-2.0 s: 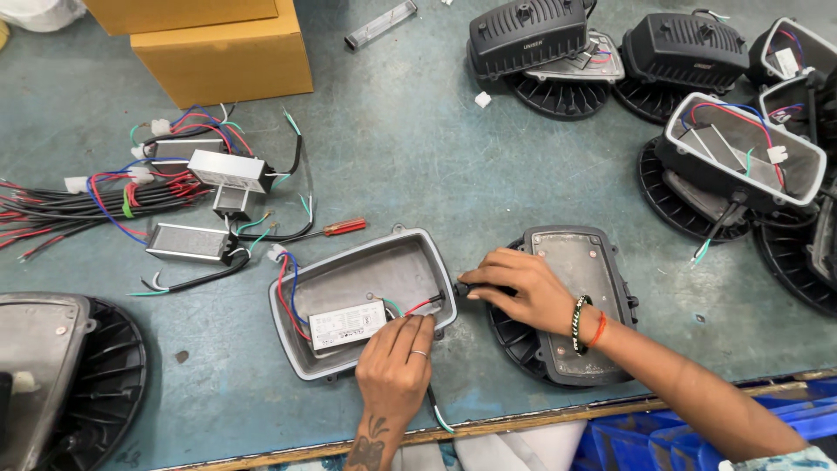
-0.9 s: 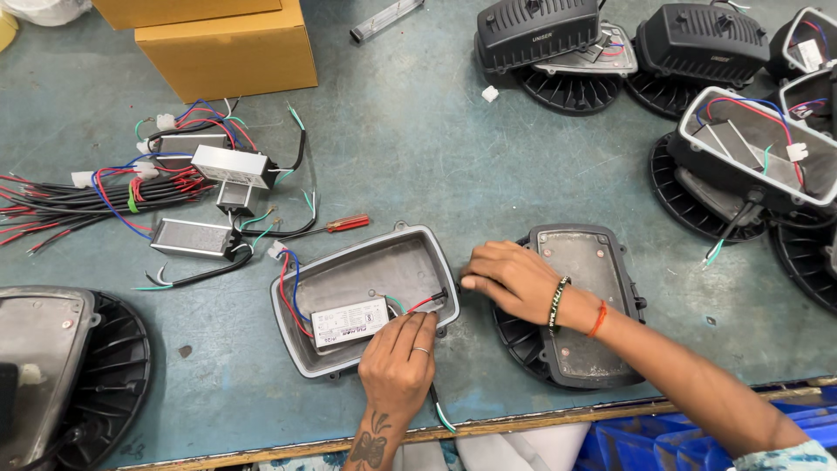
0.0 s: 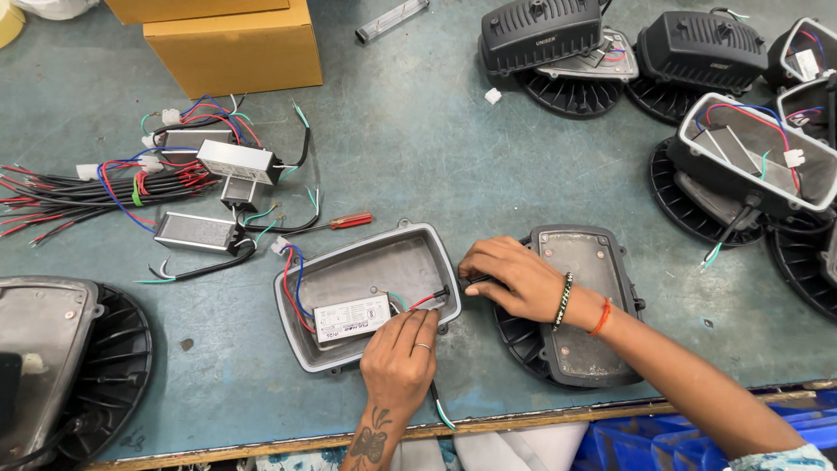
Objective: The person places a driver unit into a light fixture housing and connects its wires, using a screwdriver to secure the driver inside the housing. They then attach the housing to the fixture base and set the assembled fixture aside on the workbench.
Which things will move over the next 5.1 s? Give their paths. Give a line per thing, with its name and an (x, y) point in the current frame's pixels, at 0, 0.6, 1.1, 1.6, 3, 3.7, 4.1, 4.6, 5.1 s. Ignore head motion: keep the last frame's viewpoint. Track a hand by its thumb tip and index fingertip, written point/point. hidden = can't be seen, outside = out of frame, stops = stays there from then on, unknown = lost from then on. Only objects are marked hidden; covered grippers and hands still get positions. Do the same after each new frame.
white terminal connector with red and blue wires: (280, 245) (280, 245) (280, 245) (280, 245) (280, 245) (379, 298) (382, 297) (384, 303) (389, 311)
left hand: (428, 328)/(431, 310) (429, 328)/(433, 312) (429, 328)/(433, 312) (430, 329)/(433, 312) (276, 313)/(266, 292) (329, 321)/(350, 286) (323, 339)/(346, 304) (382, 323)/(377, 294) (380, 320)/(382, 305)
right hand: (468, 295)/(466, 276) (467, 302)/(465, 276) (467, 304)/(467, 279) (466, 301)/(458, 283) (477, 287)/(470, 278) (477, 285)/(469, 274) (400, 319)/(387, 296) (393, 315)/(391, 292) (407, 319)/(393, 295)

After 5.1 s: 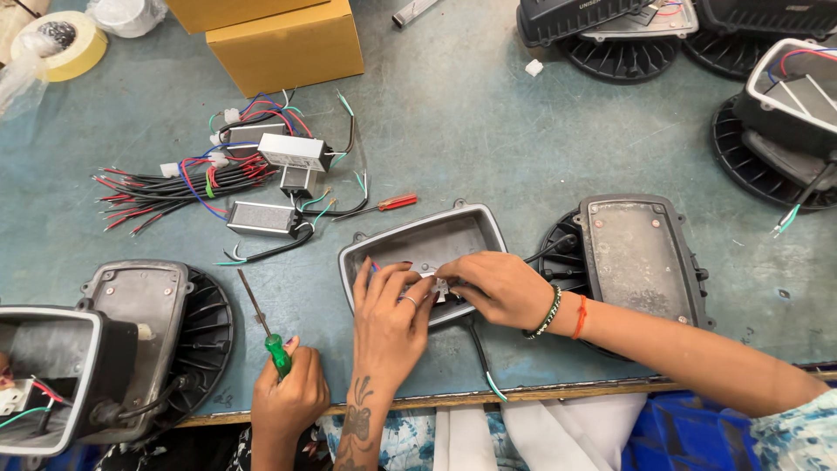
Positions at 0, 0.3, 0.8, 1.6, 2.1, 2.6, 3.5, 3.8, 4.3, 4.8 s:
small red-handled screwdriver: (390, 204) (390, 204) (390, 204) (390, 204) (390, 204) (390, 204) (379, 205) (452, 150) (482, 259) (455, 285)
white terminal connector with red and blue wires: (438, 287) (438, 288) (437, 285) (435, 285) (413, 293) (403, 297) (442, 284) (440, 285) (431, 291) (433, 285)
left hand: (430, 296)/(431, 281) (432, 299)/(434, 281) (440, 298)/(432, 281) (436, 298)/(431, 280) (416, 304)/(406, 284) (407, 302)/(397, 282) (445, 296)/(436, 280) (444, 296)/(435, 276) (429, 304)/(423, 287) (435, 298)/(426, 280)
right hand: (455, 295)/(441, 272) (460, 300)/(441, 270) (478, 290)/(465, 283) (539, 295)/(533, 243) (643, 211)/(641, 178) (611, 189)/(588, 204) (383, 214)/(378, 196) (443, 158)/(444, 137) (493, 270)/(485, 236) (465, 295)/(454, 271)

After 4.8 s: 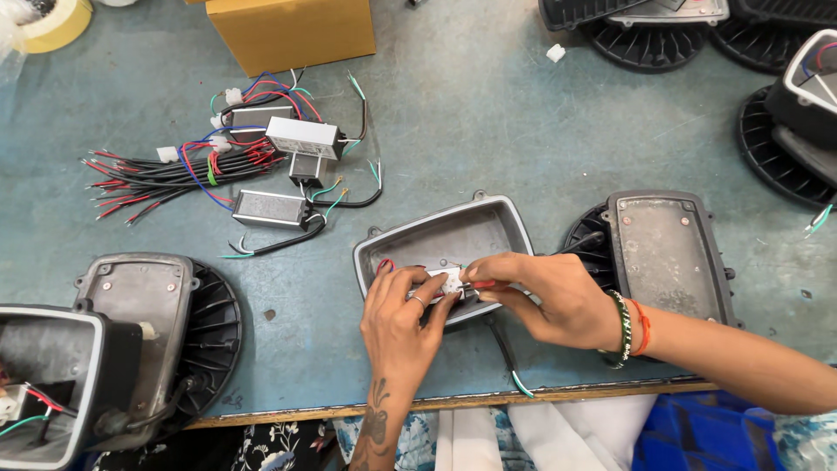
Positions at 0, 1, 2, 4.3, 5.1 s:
right hand: (489, 294)/(480, 269) (484, 288)/(458, 251) (500, 296)/(469, 290) (455, 312)/(440, 300) (477, 295)/(466, 279)

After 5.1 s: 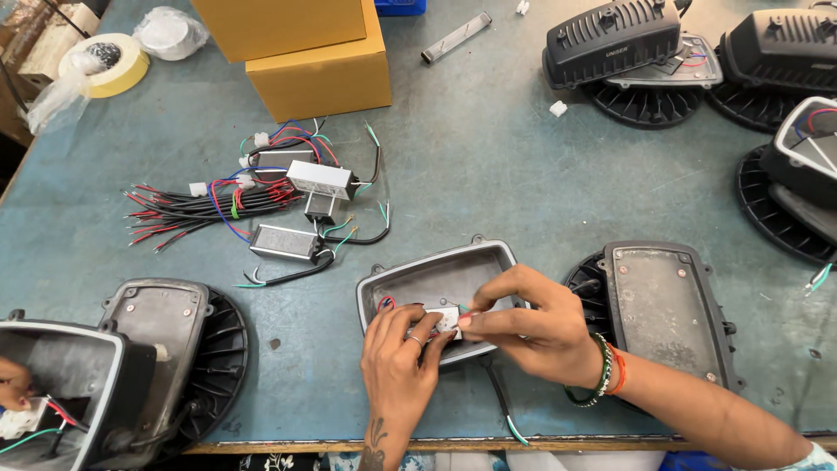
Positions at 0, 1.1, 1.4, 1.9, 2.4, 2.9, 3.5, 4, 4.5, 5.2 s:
small red-handled screwdriver: (466, 321) (463, 307) (461, 325) (453, 323) (452, 321) (451, 330) (461, 325) (464, 318) (467, 315) (466, 325)
right hand: (473, 336)/(461, 319) (470, 320)/(458, 307) (469, 340)/(462, 328) (466, 334)/(456, 315) (474, 341)/(453, 326) (494, 339)/(456, 337) (488, 338)/(468, 332) (472, 344)/(456, 325) (476, 339)/(461, 322) (474, 347)/(467, 336)

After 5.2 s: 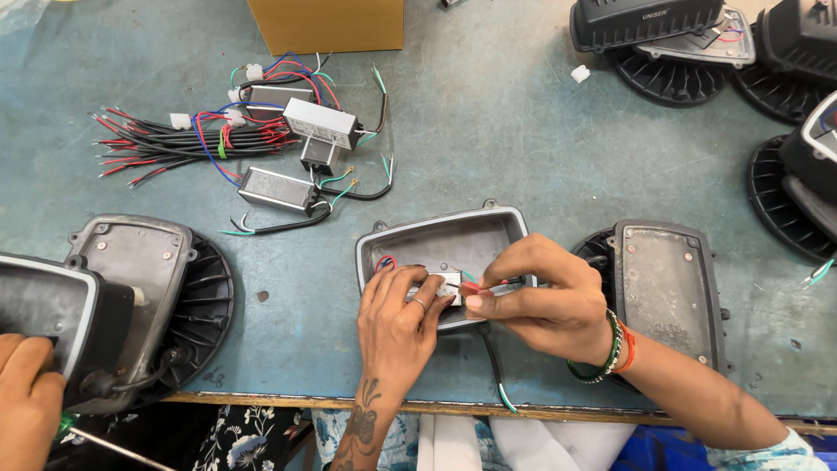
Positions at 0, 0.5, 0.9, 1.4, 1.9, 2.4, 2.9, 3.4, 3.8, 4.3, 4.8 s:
small red-handled screwdriver: (471, 292) (462, 292) (461, 285) (463, 283) (461, 293) (461, 282) (478, 279) (519, 220) (543, 185) stops
black cable with gland and red lead: hidden hidden hidden hidden hidden hidden hidden (538, 276) (538, 276) (480, 291) (481, 268)
right hand: (476, 315)/(473, 303) (464, 325)/(457, 296) (475, 311)/(458, 295) (480, 306)/(468, 292) (484, 307)/(464, 305) (493, 294)/(466, 286) (518, 287)/(479, 285) (549, 191)/(522, 167) (509, 276)/(493, 264) (490, 296)/(483, 292) (492, 274)/(482, 270)

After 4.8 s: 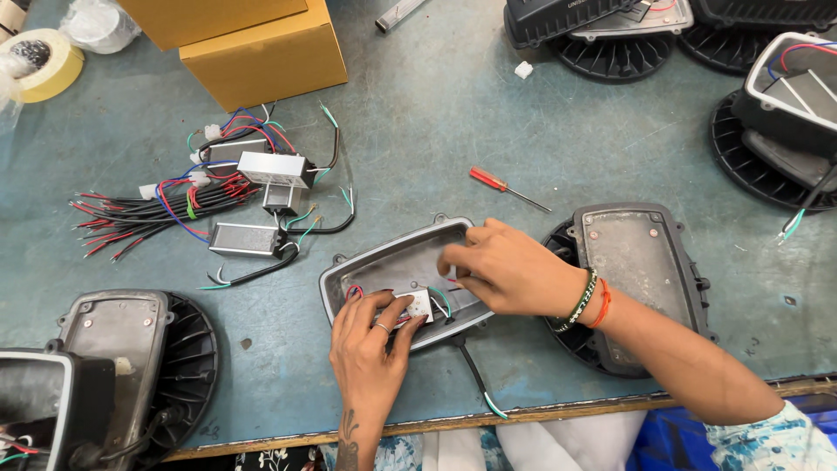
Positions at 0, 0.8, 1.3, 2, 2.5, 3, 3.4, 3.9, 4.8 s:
white terminal connector with red and blue wires: (417, 305) (420, 307) (434, 304) (426, 305) (427, 308) (431, 313) (433, 312) (436, 304) hidden
black cable with gland and red lead: (455, 279) (455, 288) (457, 291) (453, 290) (451, 292) (445, 296) (444, 301) (449, 293) (521, 273)
left hand: (417, 317)/(406, 301) (424, 319)/(408, 299) (430, 314)/(424, 294) (426, 316)/(417, 298) (426, 317)/(417, 299) (429, 323)/(422, 303) (432, 322)/(424, 302) (435, 317)/(429, 294) (428, 301)/(430, 278)
right hand: (464, 283)/(454, 281) (469, 294)/(453, 291) (476, 301)/(457, 293) (471, 308)/(454, 298) (465, 312)/(455, 302) (461, 313)/(450, 303) (463, 309)/(449, 303) (471, 302)/(455, 293) (434, 314)/(387, 235)

